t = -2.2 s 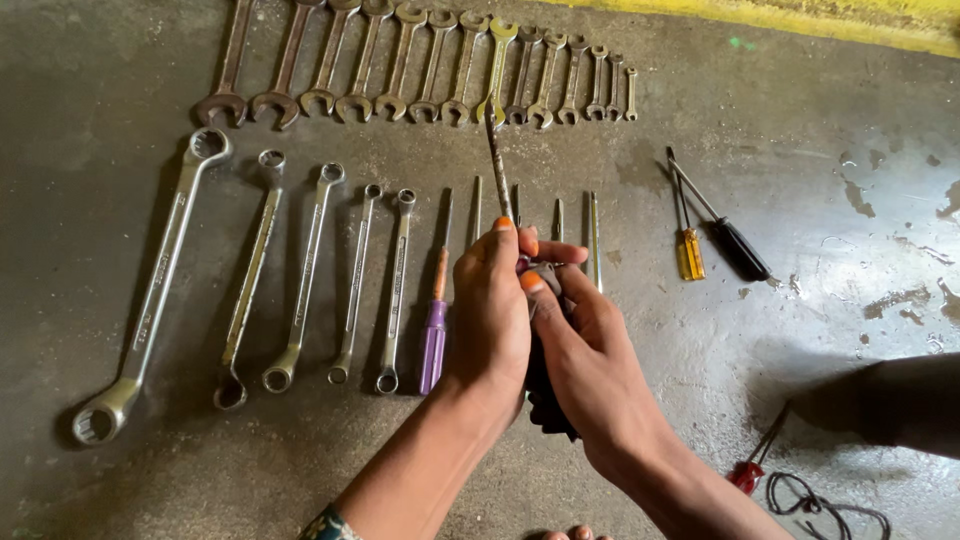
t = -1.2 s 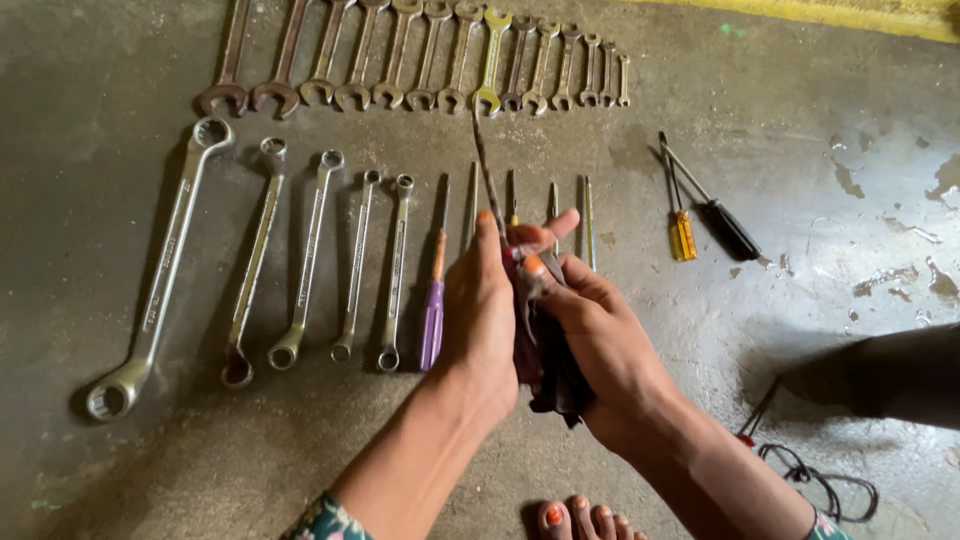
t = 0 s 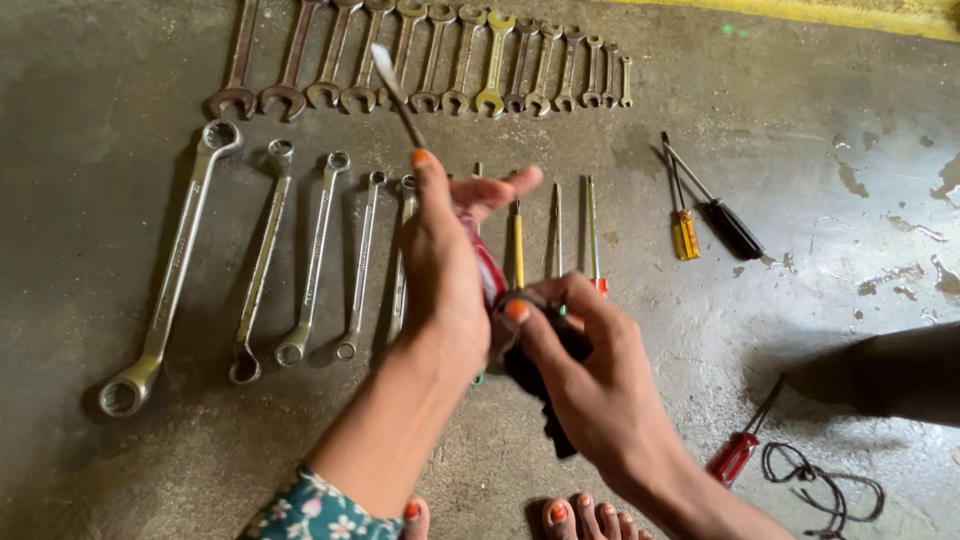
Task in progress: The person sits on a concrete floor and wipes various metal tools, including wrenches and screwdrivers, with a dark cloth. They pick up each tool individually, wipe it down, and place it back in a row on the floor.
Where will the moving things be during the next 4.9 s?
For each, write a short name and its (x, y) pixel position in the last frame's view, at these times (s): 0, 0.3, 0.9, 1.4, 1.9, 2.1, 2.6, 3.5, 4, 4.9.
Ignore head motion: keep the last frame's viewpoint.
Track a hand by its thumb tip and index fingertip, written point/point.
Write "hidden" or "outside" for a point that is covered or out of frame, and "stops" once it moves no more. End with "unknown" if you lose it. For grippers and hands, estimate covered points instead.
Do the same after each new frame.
large red-handled flathead screwdriver: (465, 228) (491, 253) (458, 228) (470, 255) (461, 260) (431, 256) (445, 258) (490, 309) (533, 263) (593, 272)
dark cloth: (543, 363) (539, 346) (551, 323) (519, 328) (514, 321) (502, 367) (531, 398) (545, 405) (581, 322) (608, 303)
left hand: (426, 170)/(506, 204) (442, 199)/(520, 232) (405, 172)/(465, 176) (414, 163)/(451, 213) (407, 172)/(445, 214) (378, 160)/(417, 205) (379, 168)/(416, 208) (447, 227)/(476, 264) (497, 217)/(524, 247) (534, 309)/(541, 327)
right hand: (518, 311)/(517, 310) (516, 288)/(510, 294) (519, 315)/(533, 296) (498, 299)/(514, 300) (487, 303)/(501, 302) (490, 328)/(500, 330) (515, 303)/(501, 325) (563, 303)/(530, 337) (608, 263)/(555, 271) (604, 244)/(591, 242)

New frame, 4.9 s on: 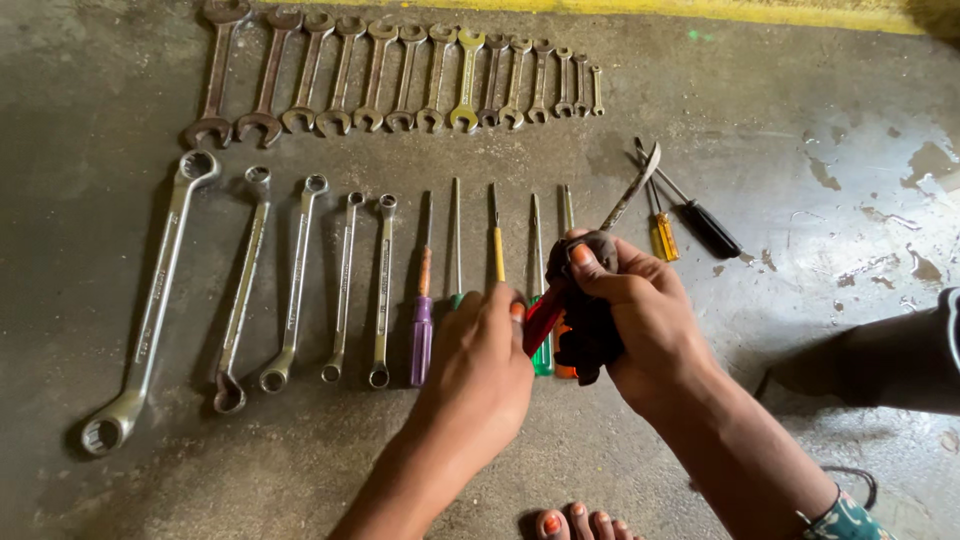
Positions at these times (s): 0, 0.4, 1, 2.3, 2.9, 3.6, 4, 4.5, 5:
large red-handled flathead screwdriver: (570, 278) (567, 273) (572, 264) (567, 261) (535, 263) (566, 275) (522, 239) (566, 230) (485, 256)
dark cloth: (586, 307) (585, 298) (645, 233) (632, 239) (637, 266) (686, 202) (642, 258) (564, 340) (544, 384)
left hand: (514, 318)/(523, 335) (548, 289)/(548, 349) (560, 278)/(546, 325) (543, 292)/(542, 310) (521, 286)/(518, 325) (547, 283)/(535, 340) (504, 276)/(533, 283) (539, 270)/(543, 245) (467, 216)/(500, 231)
right hand: (579, 250)/(566, 248) (584, 240)/(574, 240) (661, 176)/(647, 171) (644, 172)/(625, 178) (659, 208)/(613, 219) (709, 137)/(691, 136) (682, 197)/(639, 199) (579, 249)/(544, 270) (523, 323)/(513, 354)

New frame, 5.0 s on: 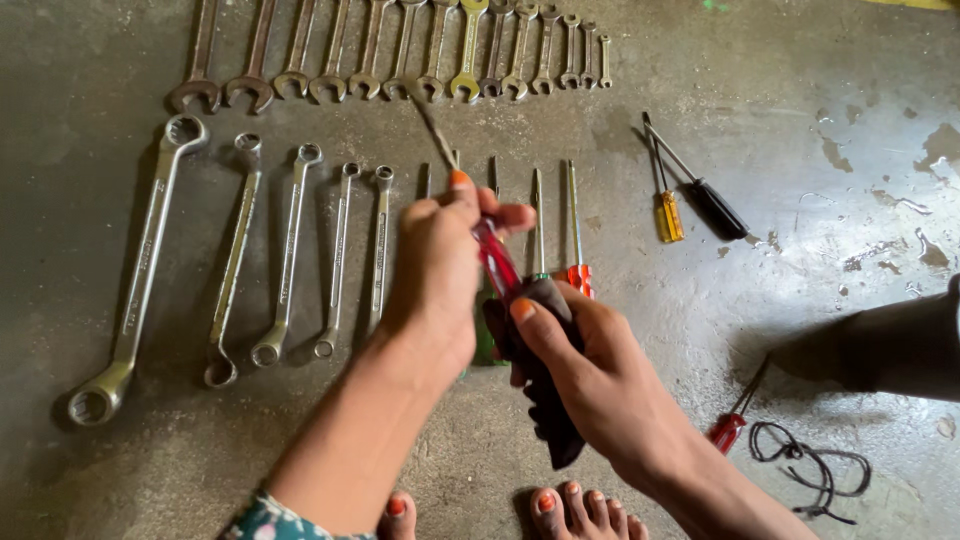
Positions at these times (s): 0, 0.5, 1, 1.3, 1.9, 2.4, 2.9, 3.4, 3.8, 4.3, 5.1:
large red-handled flathead screwdriver: (485, 234) (495, 243) (504, 245) (487, 240) (480, 239) (514, 247) (509, 258) (501, 263) (477, 239) (506, 252) (475, 252)
dark cloth: (543, 368) (540, 368) (549, 371) (569, 412) (568, 379) (572, 381) (574, 361) (564, 371) (575, 378) (563, 377) (573, 415)
left hand: (466, 191)/(501, 208) (477, 208)/(507, 223) (494, 222)/(521, 240) (493, 224)/(494, 229) (463, 206)/(498, 221) (494, 198)/(521, 240) (500, 220)/(516, 246) (489, 226)/(501, 253) (459, 207)/(489, 227) (494, 206)/(521, 246) (470, 203)/(489, 244)
right hand: (522, 305)/(511, 337) (514, 287)/(507, 335) (537, 266)/(508, 307) (551, 293)/(511, 340) (536, 313)/(527, 334) (553, 274)/(526, 315) (549, 267)/(527, 300) (543, 278)/(520, 315) (536, 303)/(530, 323) (541, 283)/(516, 310) (545, 301)/(526, 345)

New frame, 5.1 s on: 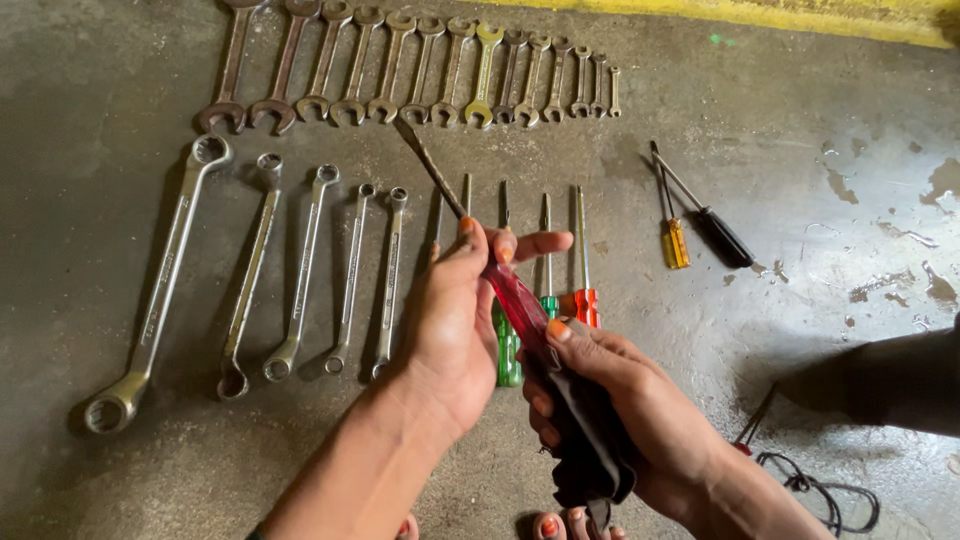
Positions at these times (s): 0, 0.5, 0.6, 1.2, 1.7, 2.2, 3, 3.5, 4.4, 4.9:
large red-handled flathead screwdriver: (494, 270) (488, 263) (504, 277) (541, 276) (483, 254) (485, 269) (480, 261) (472, 269) (584, 285) (593, 288)
dark cloth: (586, 432) (586, 433) (592, 424) (608, 411) (600, 415) (618, 355) (586, 375) (587, 428) (592, 305) (594, 318)
left hand: (489, 223)/(508, 263) (480, 221)/(499, 256) (492, 232)/(515, 275) (513, 221)/(542, 282) (474, 215)/(481, 245) (466, 237)/(483, 252) (460, 211)/(478, 241) (449, 223)/(475, 252) (555, 312)/(553, 295) (561, 303)/(565, 312)
right hand: (560, 319)/(540, 362) (562, 313)/(542, 367) (567, 305)/(542, 356) (573, 302)/(554, 329) (593, 310)/(568, 340) (591, 330)/(602, 308) (588, 340)/(586, 355) (570, 338)/(576, 367) (633, 264)/(590, 239) (601, 277)/(588, 246)

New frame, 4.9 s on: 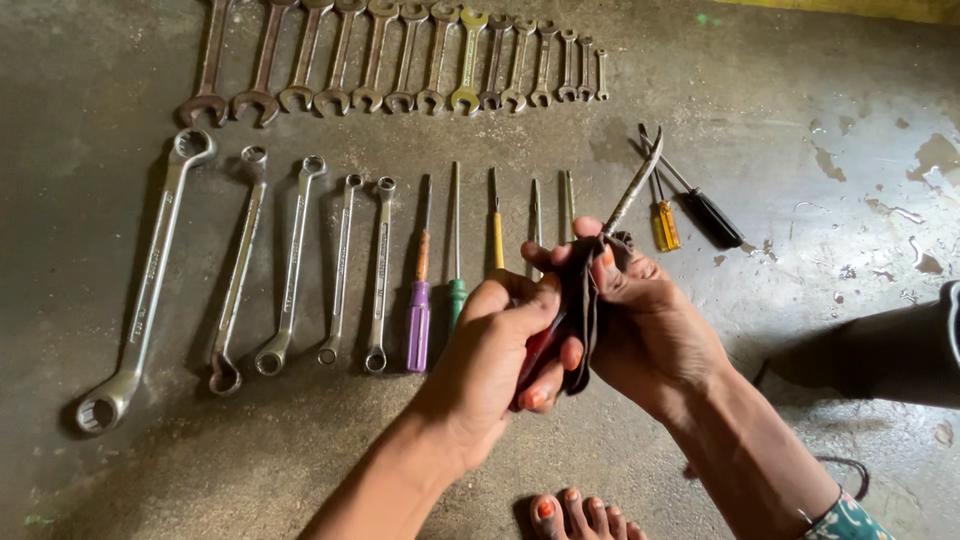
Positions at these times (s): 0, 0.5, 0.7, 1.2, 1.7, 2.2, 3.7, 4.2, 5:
large red-handled flathead screwdriver: (581, 278) (565, 269) (571, 281) (503, 260) (540, 244) (502, 265) (673, 281) (700, 278) (664, 267)
dark cloth: (582, 307) (583, 286) (619, 259) (692, 217) (531, 319) (532, 363) (699, 368) (720, 335) (681, 324)
left hand: (548, 294)/(553, 303) (543, 284)/(547, 322) (564, 281)/(559, 342) (498, 273)/(519, 290) (495, 261)/(513, 235) (494, 231)/(524, 257) (554, 334)/(514, 296) (577, 368)/(542, 268) (588, 361)/(565, 253)
right hand: (588, 266)/(574, 235) (584, 239)/(569, 211) (630, 199)/(615, 177) (732, 163)/(701, 148) (529, 279)/(530, 258) (515, 287)/(496, 330) (673, 339)/(680, 357) (699, 326)/(712, 335) (671, 315)/(678, 322)

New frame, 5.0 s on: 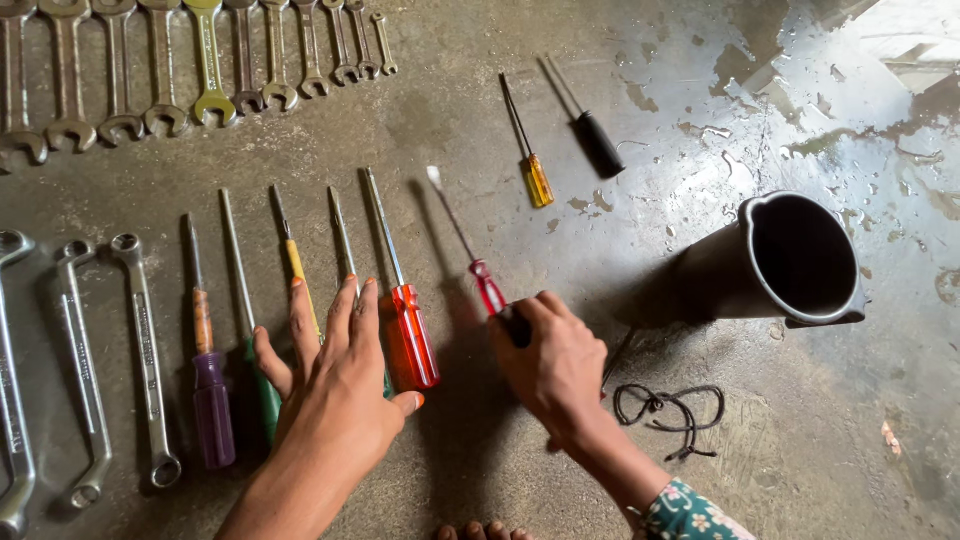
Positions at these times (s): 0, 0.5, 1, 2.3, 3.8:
large red-handled flathead screwdriver: (480, 270) (447, 262) (444, 270) (407, 289) (407, 289)
dark cloth: (516, 326) (476, 317) (471, 328) (512, 366) hidden
small red-handled screwdriver: (587, 420) (587, 420) (587, 420) (587, 420) (551, 303)
left hand: (416, 405)/(361, 284) (418, 404)/(365, 285) (413, 401)/(358, 285) (375, 356)/(354, 307) (232, 211)/(206, 159)
right hand: (502, 320)/(515, 322) (457, 316)/(478, 318) (452, 332)/(479, 328) (483, 334)/(487, 273) (557, 304)/(588, 303)

